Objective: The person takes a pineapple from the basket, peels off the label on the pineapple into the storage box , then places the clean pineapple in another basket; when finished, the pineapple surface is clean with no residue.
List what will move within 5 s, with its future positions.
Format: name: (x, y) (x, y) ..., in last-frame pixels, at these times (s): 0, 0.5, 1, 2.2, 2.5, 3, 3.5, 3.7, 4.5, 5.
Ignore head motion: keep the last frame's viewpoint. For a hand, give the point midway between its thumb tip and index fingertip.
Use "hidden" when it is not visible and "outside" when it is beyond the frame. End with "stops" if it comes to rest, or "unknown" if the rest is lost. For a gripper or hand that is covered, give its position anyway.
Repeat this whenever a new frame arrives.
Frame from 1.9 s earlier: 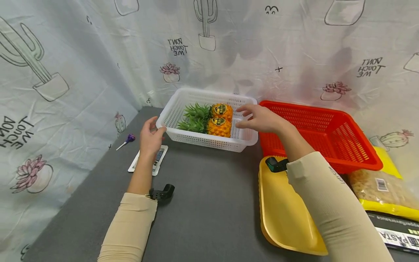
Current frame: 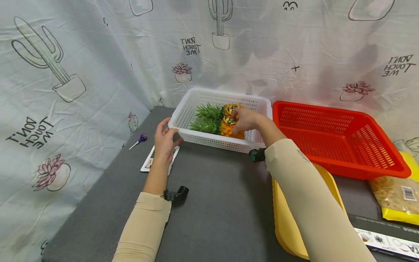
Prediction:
pineapple with green crown: (221, 127) (223, 123) (227, 122) (231, 143) (228, 157) (226, 168) (227, 171) (227, 172) (230, 173) (230, 173)
round black and yellow label: (230, 121) (234, 114) (239, 113) (247, 135) (243, 150) (239, 160) (240, 164) stops
left hand: (170, 124) (170, 123) (171, 123) (170, 123) (171, 123) (170, 123) (161, 120) (180, 126) (231, 167) (231, 167)
right hand: (230, 126) (234, 120) (239, 119) (247, 141) (244, 155) (239, 166) (240, 169) (239, 169) (237, 167) (240, 163)

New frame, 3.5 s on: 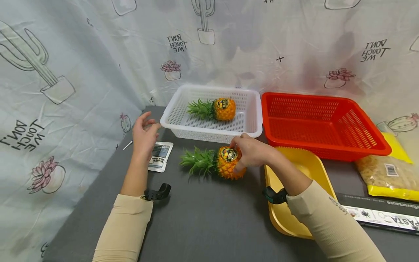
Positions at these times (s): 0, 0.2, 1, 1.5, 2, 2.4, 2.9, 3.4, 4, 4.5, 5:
round black and yellow label: (229, 154) (228, 155) (227, 156) (226, 156) (229, 150) (249, 153) (278, 169) (277, 176) stops
left hand: (152, 118) (170, 122) (223, 159) stops
right hand: (230, 160) (230, 161) (228, 158) (230, 154) (233, 146) (252, 148) (277, 164) (278, 172) (278, 167) (249, 153) (227, 160)

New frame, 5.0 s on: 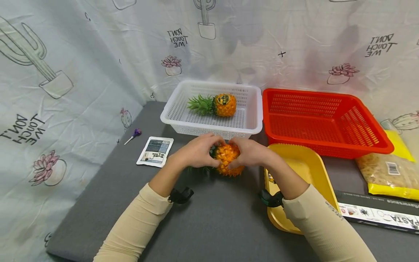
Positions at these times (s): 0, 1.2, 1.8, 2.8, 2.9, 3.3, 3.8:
pineapple with green crown: (221, 159) (225, 162) (238, 155) (294, 116) (299, 114) (314, 107) (316, 106)
left hand: (221, 154) (185, 125) stops
right hand: (226, 156) (234, 162) (249, 156) (305, 116) (310, 114) (326, 105) (332, 105)

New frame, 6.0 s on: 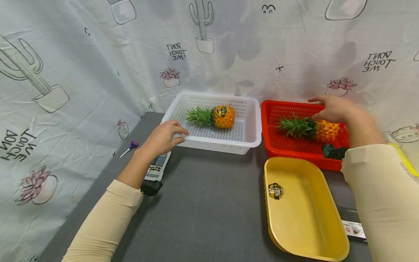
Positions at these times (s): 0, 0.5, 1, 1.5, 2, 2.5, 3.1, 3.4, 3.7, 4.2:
pineapple with green crown: (214, 116) (214, 116) (214, 116) (214, 116) (214, 116) (212, 118) (212, 118) (210, 115) (210, 106) (214, 101)
round black and yellow label: (222, 111) (222, 111) (222, 111) (222, 111) (222, 111) (222, 111) (221, 111) (220, 108) (220, 99) (226, 93)
right hand: (310, 109) (278, 104) (253, 101) (235, 105) (226, 115) (224, 115) (223, 115) (222, 110) (222, 102) (228, 96)

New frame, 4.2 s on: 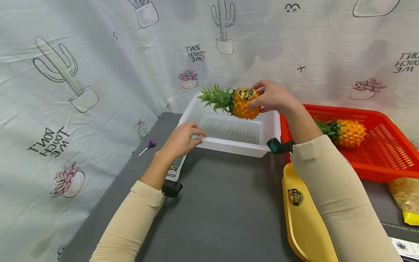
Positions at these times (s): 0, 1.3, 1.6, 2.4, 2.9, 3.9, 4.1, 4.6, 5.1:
pineapple with green crown: (234, 102) (258, 133) (251, 147) (241, 175) (240, 179) (244, 181) stops
round black and yellow label: (246, 94) (279, 125) (269, 141) (255, 170) (254, 175) (252, 176) (252, 176) (255, 173) (271, 171)
left hand: (202, 139) (203, 139) (202, 138) (203, 139) (212, 143) (245, 179) stops
right hand: (248, 97) (279, 130) (270, 146) (258, 175) (256, 179) (254, 172) (254, 173) (257, 169) (273, 168)

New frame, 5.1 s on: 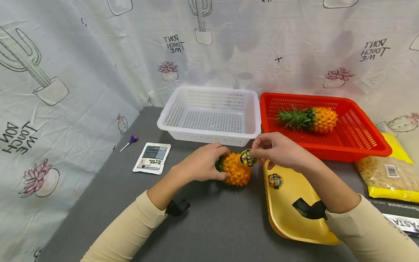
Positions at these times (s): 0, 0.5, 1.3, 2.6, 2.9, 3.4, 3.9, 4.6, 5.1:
pineapple with green crown: (225, 168) (226, 167) (226, 167) (226, 168) (225, 168) (225, 167) (222, 168) (222, 173) (234, 165)
round black and yellow label: (248, 158) (275, 165) (293, 179) (295, 182) stops
left hand: (228, 167) (228, 167) (228, 166) (227, 167) (227, 167) (226, 166) (204, 137) (188, 132) (188, 132)
right hand: (251, 156) (278, 163) (295, 178) (267, 146) (250, 147) (231, 166) (227, 168) (229, 175) (243, 167)

